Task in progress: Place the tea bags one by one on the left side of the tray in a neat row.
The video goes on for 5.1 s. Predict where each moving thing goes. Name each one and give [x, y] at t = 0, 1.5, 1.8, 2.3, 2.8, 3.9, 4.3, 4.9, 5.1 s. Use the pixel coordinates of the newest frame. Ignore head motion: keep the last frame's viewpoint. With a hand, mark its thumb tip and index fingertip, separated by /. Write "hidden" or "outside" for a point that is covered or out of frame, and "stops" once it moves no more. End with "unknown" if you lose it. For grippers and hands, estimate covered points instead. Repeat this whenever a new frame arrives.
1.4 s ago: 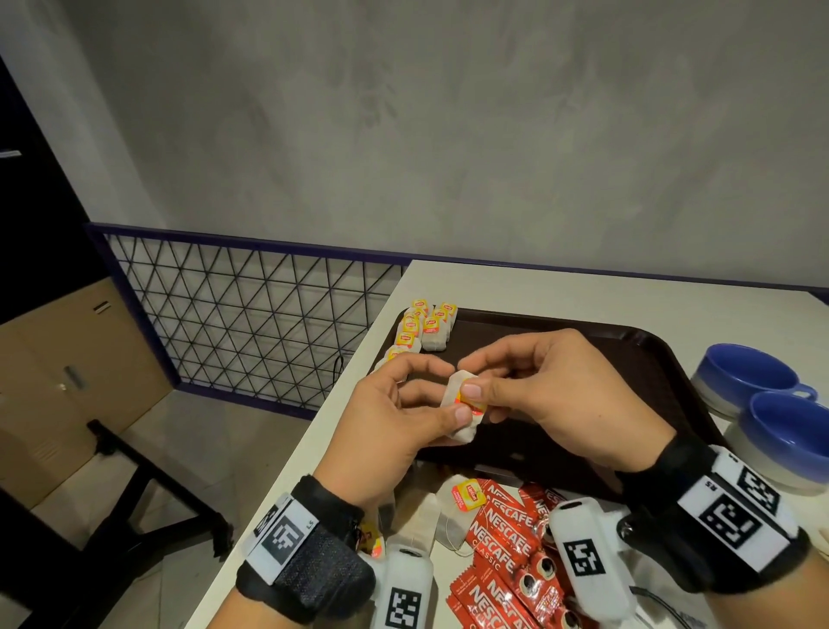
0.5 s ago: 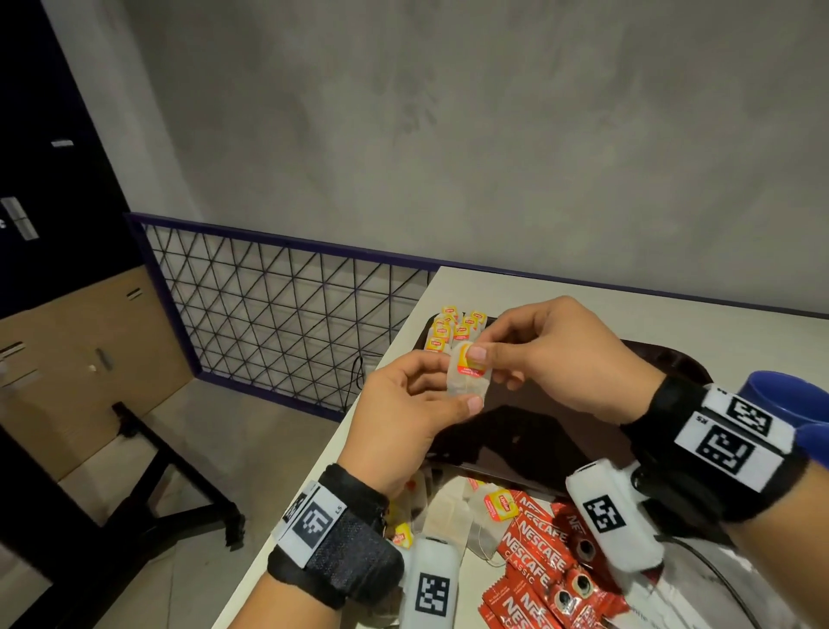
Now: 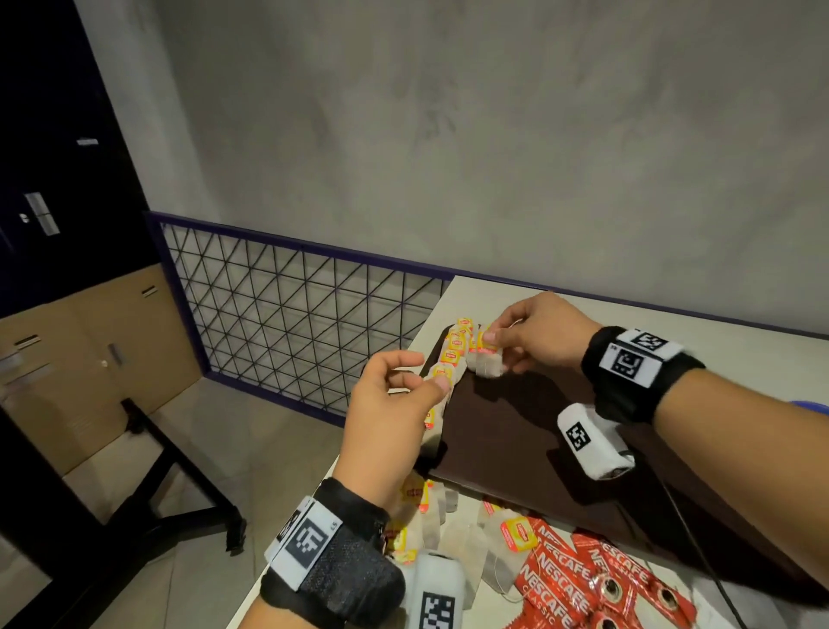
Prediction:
tea bag with yellow tag: [486, 358] hidden [482, 369] [473, 372] stops
left hand: [441, 378]/[422, 359] [444, 393]/[423, 378] [439, 393]/[419, 377] [439, 397]/[419, 378] [443, 395]/[421, 376] [434, 396]/[417, 376] [437, 396]/[418, 375] [410, 397]/[407, 383] [420, 404]/[408, 403]
right hand: [484, 337]/[494, 343] [466, 370]/[468, 383] [496, 350]/[495, 365] [489, 373]/[489, 376] [498, 356]/[492, 370] [505, 331]/[502, 339] [503, 338]/[501, 349] [461, 407]/[465, 417] [441, 446]/[451, 456]

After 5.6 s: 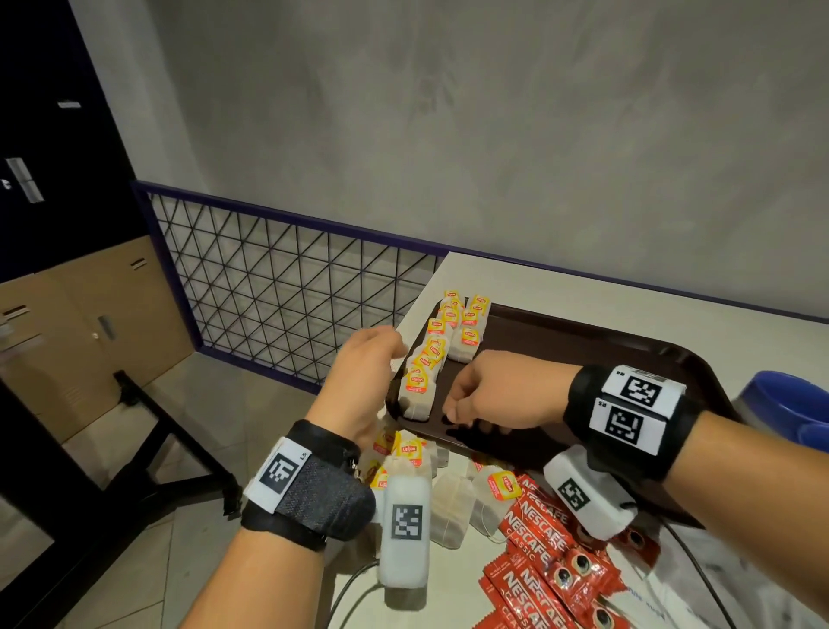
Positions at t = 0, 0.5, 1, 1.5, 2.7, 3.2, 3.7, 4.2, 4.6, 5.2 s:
bunch of tea bags: hidden hidden [399, 525] [399, 525] [420, 544] [430, 541] [543, 483] [514, 542] [499, 517] [538, 515]
tea bag with yellow tag: hidden hidden hidden hidden hidden hidden [408, 498] [430, 486] hidden hidden
left hand: [402, 342]/[408, 340] [422, 470]/[432, 441] [369, 465]/[381, 442] [377, 470]/[386, 465] [431, 570]/[432, 471] [421, 553]/[419, 479] [402, 474]/[377, 458] [422, 475]/[406, 467] [474, 489]/[470, 477] [413, 442]/[383, 440]
right hand: [446, 409]/[448, 419] [469, 497]/[462, 486] [404, 514]/[403, 450] [403, 519]/[410, 475] [425, 501]/[420, 493] [431, 530]/[426, 504] [540, 484]/[541, 463] [509, 535]/[502, 508] [501, 519]/[487, 467] [535, 497]/[541, 489]

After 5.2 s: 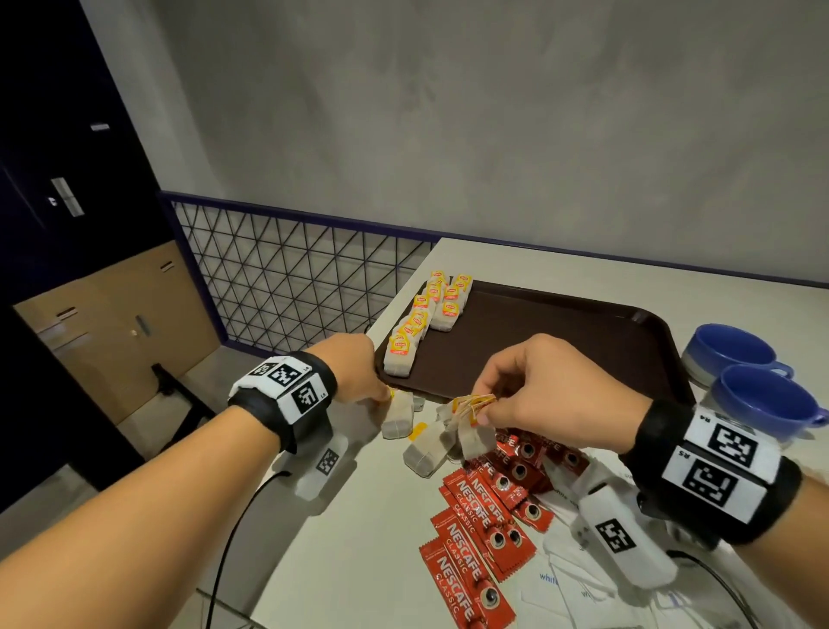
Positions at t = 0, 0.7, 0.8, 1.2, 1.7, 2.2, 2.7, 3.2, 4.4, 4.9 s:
bunch of tea bags: [473, 427] [470, 432] [469, 433] [439, 424] [458, 414] [486, 417] [464, 425] [477, 385] [419, 319] [372, 310]
tea bag with yellow tag: hidden hidden hidden hidden hidden hidden hidden hidden [455, 328] [439, 318]
left hand: [392, 390]/[366, 388] [403, 421]/[391, 404] [401, 421]/[389, 401] [419, 402]/[421, 379] [412, 394]/[422, 364] [416, 392]/[412, 376] [448, 384]/[442, 381] [472, 369]/[477, 336] [435, 326]/[445, 314] [387, 315]/[394, 315]
right hand: [472, 415]/[475, 408] [467, 422]/[468, 413] [465, 424]/[469, 416] [443, 425]/[445, 410] [464, 409]/[463, 391] [488, 411]/[481, 394] [464, 422]/[452, 371] [482, 382]/[480, 361] [462, 312]/[458, 303] [448, 311]/[449, 307]

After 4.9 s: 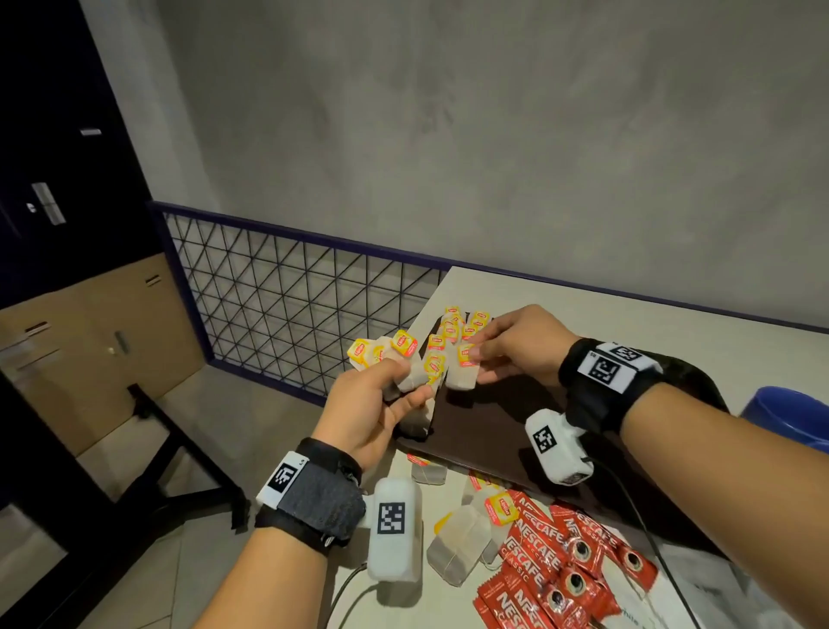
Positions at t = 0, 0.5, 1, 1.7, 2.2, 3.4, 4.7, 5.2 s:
bunch of tea bags: [389, 358] [387, 361] [435, 383] [424, 375] [376, 361] [383, 365] [417, 375] [406, 364]
tea bag with yellow tag: hidden hidden hidden [457, 383] [456, 390] [455, 388] hidden [464, 361]
left hand: [406, 365]/[414, 364] [405, 369]/[410, 370] [452, 389]/[460, 373] [451, 382]/[454, 365] [404, 370]/[411, 373] [407, 372]/[416, 375] [446, 372]/[453, 354] [437, 356]/[455, 369]
right hand: [474, 359]/[474, 354] [470, 363]/[477, 359] [451, 348]/[430, 338] [455, 356]/[444, 350] [461, 373]/[456, 367] [458, 381]/[459, 371] [456, 361]/[447, 355] [477, 381]/[463, 376]

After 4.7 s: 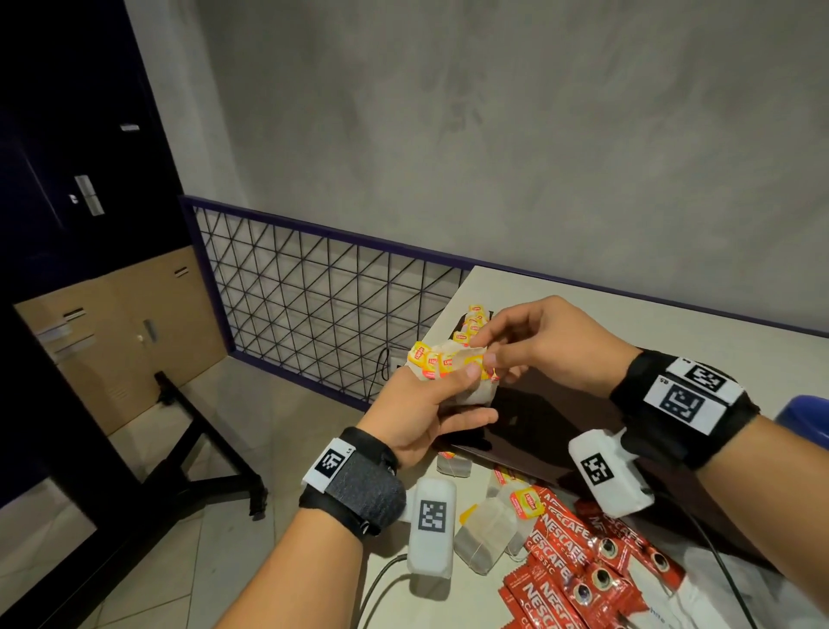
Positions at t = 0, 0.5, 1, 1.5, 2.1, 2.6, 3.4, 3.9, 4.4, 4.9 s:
bunch of tea bags: [447, 368] [436, 358] [443, 365] [429, 356] [441, 361] [433, 353] [405, 348] [393, 342] [439, 362] [457, 373]
tea bag with yellow tag: hidden [488, 401] [493, 407] [480, 393] [491, 401] [487, 374] [461, 365] [451, 350] [491, 402] [502, 419]
left hand: [476, 367]/[482, 350] [468, 351]/[484, 365] [486, 382]/[486, 371] [465, 361]/[472, 356] [478, 369]/[484, 365] [472, 358]/[484, 351] [436, 348]/[442, 349] [428, 337]/[433, 333] [485, 375]/[491, 375] [496, 391]/[499, 394]
right hand: [487, 356]/[478, 351] [507, 376]/[494, 371] [515, 385]/[508, 375] [512, 406]/[499, 379] [510, 389]/[497, 377] [478, 410]/[503, 383] [512, 403]/[510, 392] [522, 431]/[517, 425] [528, 391]/[523, 382] [532, 375]/[526, 359]

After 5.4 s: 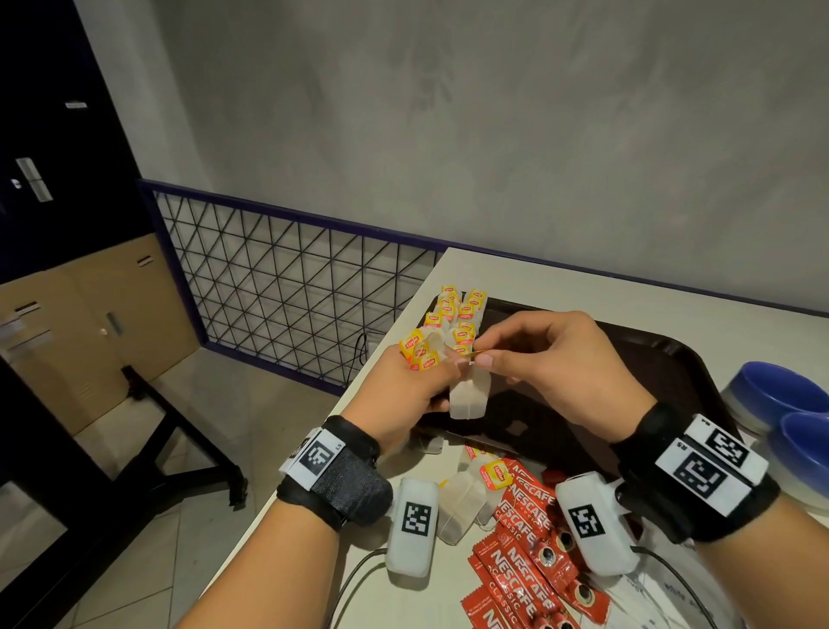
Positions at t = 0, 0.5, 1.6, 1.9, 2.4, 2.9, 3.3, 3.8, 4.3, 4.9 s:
bunch of tea bags: [424, 349] [407, 339] [357, 340] [359, 339] [353, 336] [353, 336] [414, 344] [421, 346] [395, 341] [372, 336]
tea bag with yellow tag: [469, 390] [461, 372] [442, 381] [448, 375] [447, 376] [448, 376] hidden hidden hidden hidden
tea bag with yellow tag: hidden hidden hidden hidden hidden hidden hidden [456, 362] [451, 348] [445, 389]
left hand: [467, 362]/[470, 356] [449, 342]/[455, 343] [395, 362]/[392, 338] [399, 359]/[391, 341] [398, 347]/[393, 337] [396, 356]/[394, 343] [426, 363]/[446, 355] [451, 367]/[463, 338] [427, 349]/[434, 350] [397, 351]/[406, 349]
right hand: [482, 357]/[478, 349] [473, 369]/[467, 365] [448, 372]/[446, 364] [449, 365]/[456, 356] [465, 368]/[464, 369] [466, 359]/[467, 362] [461, 326]/[457, 323] [460, 338]/[463, 329] [462, 329]/[463, 328] [451, 373]/[451, 369]

